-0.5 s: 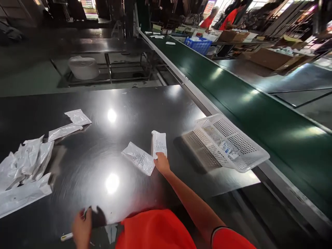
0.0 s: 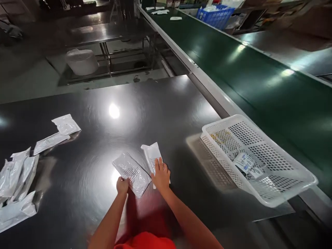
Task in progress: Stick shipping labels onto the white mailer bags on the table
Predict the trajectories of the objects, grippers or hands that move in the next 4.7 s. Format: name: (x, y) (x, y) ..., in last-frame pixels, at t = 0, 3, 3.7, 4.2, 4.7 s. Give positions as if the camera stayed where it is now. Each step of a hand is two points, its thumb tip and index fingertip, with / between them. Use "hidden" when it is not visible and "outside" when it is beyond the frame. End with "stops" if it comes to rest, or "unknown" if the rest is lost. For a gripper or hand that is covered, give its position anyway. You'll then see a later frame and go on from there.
white mailer bag: (155, 160) (156, 184) (156, 184) (168, 178) (178, 172)
white mailer bag: hidden hidden (105, 239) (148, 227) (145, 199)
white mailer bag: hidden (116, 183) (116, 183) (116, 183) (122, 179)
white mailer bag: (17, 212) (32, 241) (54, 227) stops

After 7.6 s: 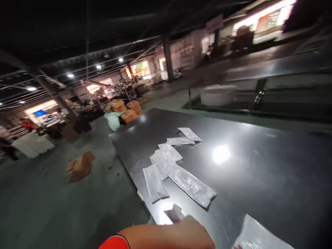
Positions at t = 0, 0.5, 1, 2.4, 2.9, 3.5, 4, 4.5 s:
white mailer bag: hidden hidden outside (215, 217) (224, 226) stops
white mailer bag: (192, 185) (192, 185) (188, 184) hidden (199, 198) stops
white mailer bag: (155, 183) (155, 183) (155, 183) (155, 183) (155, 183) (153, 180) (151, 180) (167, 190)

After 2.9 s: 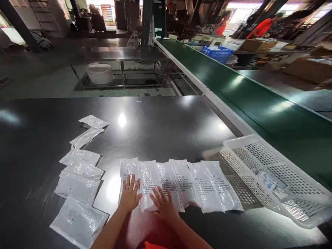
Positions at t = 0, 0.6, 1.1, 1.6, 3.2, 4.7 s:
white mailer bag: (79, 223) (78, 221) outside (101, 247) (107, 182) (115, 181)
white mailer bag: (83, 171) (83, 171) (83, 171) (83, 171) (83, 171) (76, 195)
white mailer bag: (77, 187) (77, 187) (77, 187) (77, 187) hidden (49, 220)
left hand: (140, 192)/(140, 179) (103, 218)/(79, 228) outside (85, 209)/(93, 207) unknown
right hand: (154, 210)/(149, 194) (158, 206)/(151, 193) (126, 233)/(121, 204) outside/(107, 229) (116, 204)/(119, 193) (127, 206)/(116, 201)

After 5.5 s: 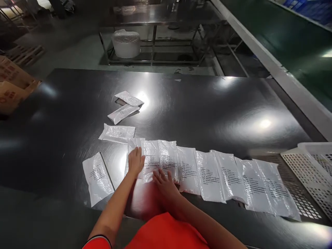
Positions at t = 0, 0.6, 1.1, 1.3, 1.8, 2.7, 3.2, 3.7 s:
white mailer bag: (118, 133) (112, 137) (113, 137) (114, 137) (100, 135) (123, 161) stops
white mailer bag: (98, 178) (98, 178) (98, 178) (98, 178) (98, 178) (96, 177) (98, 174) (103, 169)
left hand: (142, 154)/(139, 147) (109, 142)/(110, 139) unknown
right hand: (158, 184)/(151, 175) (149, 184)/(140, 177) (149, 185)/(140, 177) (149, 186)/(140, 176) (148, 186)/(140, 177) (151, 184)/(141, 177) stops

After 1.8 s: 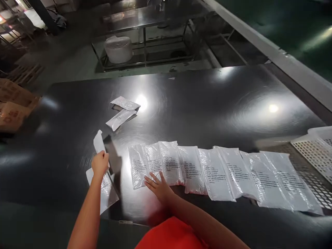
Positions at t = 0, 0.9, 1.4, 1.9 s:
white mailer bag: (100, 145) (125, 168) stops
white mailer bag: (103, 189) (101, 187) (103, 183) (107, 178)
left hand: (108, 155)/(109, 159) (118, 179)/(111, 171) (102, 187)/(100, 185) (111, 168)/(101, 164)

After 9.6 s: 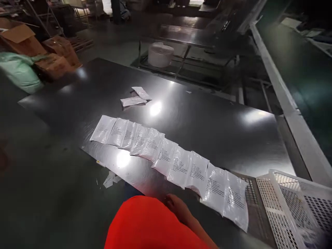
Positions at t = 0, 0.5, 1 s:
right hand: (170, 203)/(165, 199) (166, 200)/(163, 201) (135, 195)/(134, 192)

